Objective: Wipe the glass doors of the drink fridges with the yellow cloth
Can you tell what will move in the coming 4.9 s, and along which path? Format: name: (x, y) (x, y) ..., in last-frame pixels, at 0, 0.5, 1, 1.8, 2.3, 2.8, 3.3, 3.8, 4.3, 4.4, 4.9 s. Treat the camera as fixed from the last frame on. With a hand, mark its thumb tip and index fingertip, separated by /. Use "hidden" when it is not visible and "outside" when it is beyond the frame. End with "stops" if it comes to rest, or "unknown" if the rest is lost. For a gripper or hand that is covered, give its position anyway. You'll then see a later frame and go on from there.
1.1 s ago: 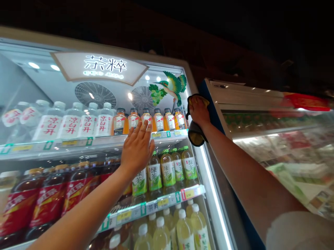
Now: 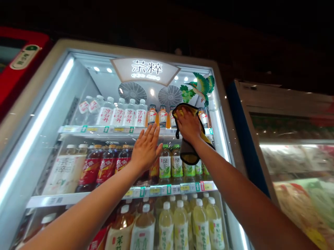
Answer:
yellow and grey cloth: (190, 132) (177, 129) (168, 128) (124, 143) (114, 128) (97, 132) (81, 128) (71, 125) (62, 125) (57, 132) (49, 148)
left hand: (161, 143)/(160, 127) (139, 151)/(135, 132) (117, 151)/(115, 133) (78, 160)/(77, 140) (62, 164)/(64, 145) (42, 163)/(39, 143) (27, 175)/(8, 153) (26, 178)/(10, 155) (13, 184)/(11, 160) (11, 186)/(8, 162) outside
right hand: (180, 120)/(178, 111) (169, 117)/(168, 108) (157, 116)/(158, 107) (110, 131)/(107, 121) (100, 119)/(100, 109) (79, 121)/(82, 110) (62, 115)/(59, 104) (47, 116)/(44, 110) (28, 114)/(28, 109) (18, 126)/(17, 121) (9, 142)/(6, 135)

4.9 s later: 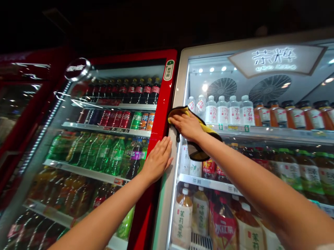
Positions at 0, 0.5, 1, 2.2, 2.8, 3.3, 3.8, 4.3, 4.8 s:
yellow and grey cloth: (193, 131) (203, 146) (222, 146) (276, 127) (314, 129) outside outside outside outside
left hand: (170, 156)/(173, 140) (172, 145)/(173, 129) (196, 139)/(195, 123) (249, 135)/(245, 119) (266, 138)/(265, 119) (289, 139)/(283, 120) (326, 146)/(324, 124) outside outside
right hand: (175, 125)/(169, 120) (191, 129)/(183, 119) (212, 129)/(205, 118) (265, 112)/(259, 101) (305, 112)/(298, 100) (331, 110)/(321, 99) outside outside outside

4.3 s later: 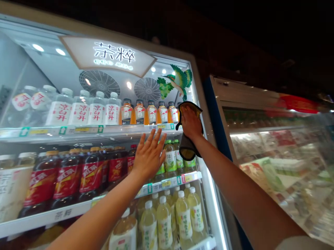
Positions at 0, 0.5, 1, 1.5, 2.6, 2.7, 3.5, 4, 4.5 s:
yellow and grey cloth: (189, 129) (198, 127) (208, 139) (216, 163) (196, 158) (182, 152) (153, 183) (118, 186) (74, 192)
left hand: (164, 151)/(166, 133) (177, 149)/(180, 132) (179, 149)/(182, 132) (178, 150)/(182, 132) (131, 170)/(130, 148) (127, 173)/(127, 151) (104, 190)/(96, 166) (62, 206)/(52, 180) outside
right hand: (183, 117)/(182, 108) (191, 116)/(190, 108) (201, 125)/(201, 116) (206, 146)/(204, 136) (184, 145)/(181, 135) (174, 138)/(172, 129) (138, 173)/(127, 163) (103, 175)/(93, 161) (53, 180)/(47, 162)

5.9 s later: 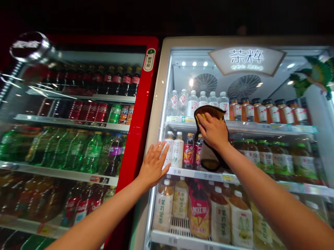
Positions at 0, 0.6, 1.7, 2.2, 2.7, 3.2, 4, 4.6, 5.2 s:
yellow and grey cloth: (211, 136) (186, 136) (169, 152) (169, 171) (171, 179) (187, 180) (238, 182) (245, 184) (260, 184)
left hand: (168, 162)/(169, 146) (157, 166)/(157, 147) (148, 181)/(148, 161) (142, 182)/(141, 161) (142, 180)/(141, 160) (158, 176)/(159, 158) (193, 175)/(192, 157) (208, 178)/(211, 159) (223, 180)/(227, 161)
right hand: (198, 127)/(196, 117) (177, 127)/(173, 117) (155, 145)/(148, 139) (154, 163)/(146, 157) (156, 168)/(148, 161) (174, 170)/(167, 159) (225, 163)/(222, 152) (240, 168)/(234, 154) (253, 168)/(245, 155)

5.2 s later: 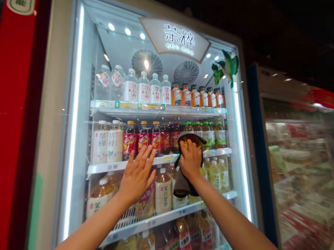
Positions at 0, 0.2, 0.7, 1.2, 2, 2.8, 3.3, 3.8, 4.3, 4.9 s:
yellow and grey cloth: (189, 162) (191, 143) (205, 145) (220, 141) (241, 146) (249, 158) (250, 160) (242, 166) (228, 169) (216, 168)
left hand: (156, 169)/(157, 151) (167, 165)/(169, 147) (182, 164)/(188, 147) (202, 158)/(209, 143) (223, 158)/(230, 144) (229, 166)/(234, 151) (219, 171)/(224, 155) (207, 178)/(212, 161) (197, 186)/(199, 166) (177, 194)/(179, 172)
right hand: (185, 151)/(181, 141) (185, 134)/(181, 124) (199, 136)/(194, 127) (214, 131)/(211, 123) (236, 132)/(235, 125) (242, 147)/(238, 140) (240, 151)/(235, 145) (231, 156)/(225, 150) (215, 160)/(208, 155) (202, 159)/(196, 153)

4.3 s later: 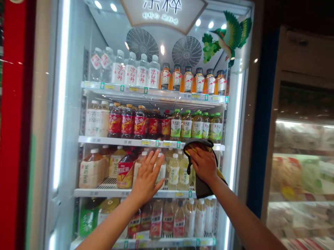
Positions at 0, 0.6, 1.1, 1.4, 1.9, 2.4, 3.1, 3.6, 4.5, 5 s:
yellow and grey cloth: (203, 167) (187, 162) (172, 163) (149, 146) (141, 148) (127, 154) (93, 159) (77, 166) (65, 164) (64, 175)
left hand: (162, 174)/(163, 156) (139, 177)/(139, 157) (126, 176)/(123, 155) (113, 176)/(108, 154) (101, 181)/(95, 159) (80, 182)/(74, 161) (56, 188)/(58, 168) (40, 196)/(47, 175) (22, 203)/(25, 178) (8, 199)/(12, 173)
right hand: (192, 155)/(187, 147) (175, 151)/(172, 143) (159, 153)/(155, 145) (141, 138)/(140, 128) (133, 139)/(133, 129) (118, 146)/(118, 135) (84, 155)/(83, 143) (68, 163)/(64, 151) (50, 161)/(43, 152) (47, 174)/(38, 164)

